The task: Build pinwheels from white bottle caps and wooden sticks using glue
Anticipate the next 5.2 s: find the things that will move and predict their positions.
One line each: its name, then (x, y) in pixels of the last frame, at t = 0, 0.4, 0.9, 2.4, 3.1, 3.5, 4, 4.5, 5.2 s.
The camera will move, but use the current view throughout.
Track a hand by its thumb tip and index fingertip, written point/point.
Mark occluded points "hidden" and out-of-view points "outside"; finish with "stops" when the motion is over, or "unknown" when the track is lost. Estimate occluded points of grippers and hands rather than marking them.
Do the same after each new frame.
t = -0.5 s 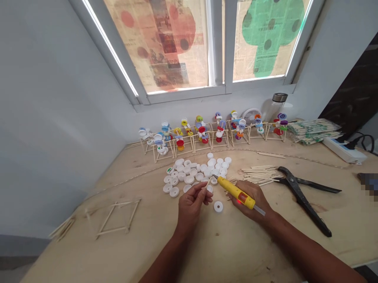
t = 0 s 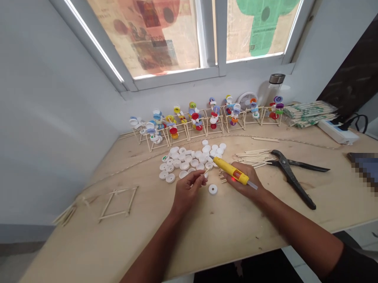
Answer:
short wooden stick: (204, 174) (205, 188) (206, 189) (207, 189) (207, 189) (207, 189) (208, 189) hidden hidden
left hand: (203, 178)/(205, 173) (200, 190)/(201, 188) (202, 192)/(204, 191) (202, 192)/(204, 192) (201, 192)/(205, 192) (202, 192)/(205, 192) (203, 195)/(208, 187) (208, 199)/(213, 189) (207, 198)/(210, 188)

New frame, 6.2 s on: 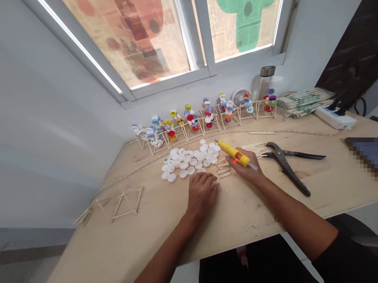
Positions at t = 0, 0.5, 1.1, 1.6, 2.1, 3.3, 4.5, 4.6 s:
short wooden stick: hidden hidden hidden hidden hidden (214, 176) (219, 169) (212, 167)
left hand: (216, 184)/(218, 182) (223, 177)/(223, 181) (223, 175)/(222, 179) (223, 175)/(223, 180) (223, 176)/(224, 180) (219, 175)/(215, 175) (221, 176)/(221, 170) (214, 172)/(214, 167)
right hand: (228, 159)/(236, 163) (228, 157)/(237, 161) (228, 158)/(235, 161) (227, 159)/(234, 162) (227, 159)/(235, 163) (221, 162)/(225, 164) stops

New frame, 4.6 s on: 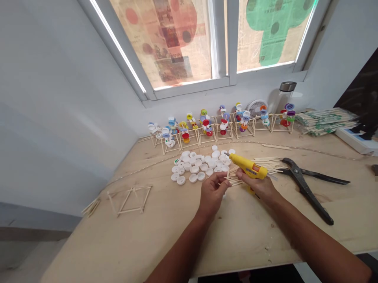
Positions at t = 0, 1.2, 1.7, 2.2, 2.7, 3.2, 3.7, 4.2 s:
yellow hot glue gun: (249, 167) (238, 180) stops
short wooden stick: (227, 176) (212, 170) stops
left hand: (230, 182)/(229, 176) (213, 173)/(215, 169) (214, 174)/(215, 170) (214, 174)/(215, 170) stops
right hand: (237, 173)/(240, 175) (231, 184)/(238, 187) stops

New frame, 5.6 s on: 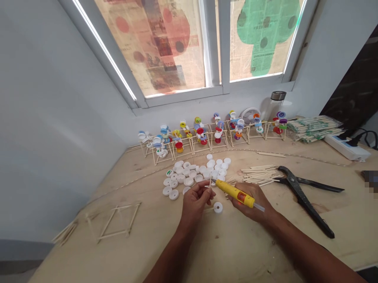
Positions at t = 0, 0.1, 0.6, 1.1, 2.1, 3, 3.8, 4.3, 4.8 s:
yellow hot glue gun: (236, 194) (236, 195) (237, 193) (237, 192) (237, 191) (305, 184) (311, 189) (316, 191) (316, 191)
short wooden stick: (210, 183) (210, 184) (210, 184) (210, 184) (171, 173) (201, 178) (211, 183) (215, 189) (214, 187)
left hand: (213, 189)/(211, 184) (213, 189)/(211, 183) (212, 189)/(211, 183) (213, 190)/(212, 185) (179, 180)/(176, 172) (203, 185)/(203, 177) (213, 192)/(214, 183) (218, 195)/(214, 190) (216, 193)/(213, 193)
right hand: (231, 198)/(237, 201) (230, 198)/(237, 202) (231, 195)/(238, 201) (232, 195)/(235, 199) (232, 196)/(238, 199) (302, 190)/(301, 183) (317, 197)/(307, 184) (290, 195)/(282, 188) (214, 188)/(214, 193)

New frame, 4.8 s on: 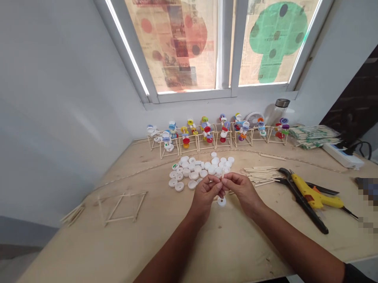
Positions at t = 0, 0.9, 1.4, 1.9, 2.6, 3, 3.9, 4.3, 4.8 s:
short wooden stick: (222, 179) (226, 189) (227, 198) stops
left hand: (223, 184)/(220, 185) (214, 196)/(217, 198) (213, 203)/(218, 203) stops
right hand: (222, 179)/(222, 185) (231, 191)/(229, 195) (232, 197)/(231, 201) stops

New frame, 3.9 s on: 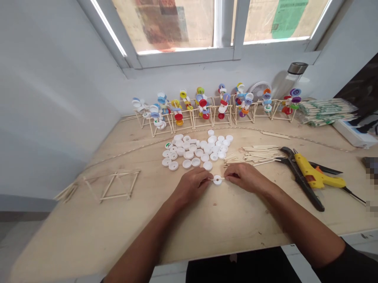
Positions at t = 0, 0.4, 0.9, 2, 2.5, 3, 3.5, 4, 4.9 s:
left hand: (207, 180)/(213, 182) (208, 180)/(213, 182) (207, 180)/(212, 182) (217, 198)/(219, 179) (218, 197)/(219, 180) (218, 197)/(220, 180) (215, 193)/(216, 177) (218, 187)/(217, 179) (218, 188)/(217, 180)
right hand: (228, 178)/(226, 181) (228, 178)/(226, 181) (228, 177)/(226, 180) (231, 175)/(232, 179) (232, 175)/(231, 179) (232, 175)/(231, 179) (231, 172)/(230, 176) (228, 178)/(225, 178) (223, 184)/(219, 181)

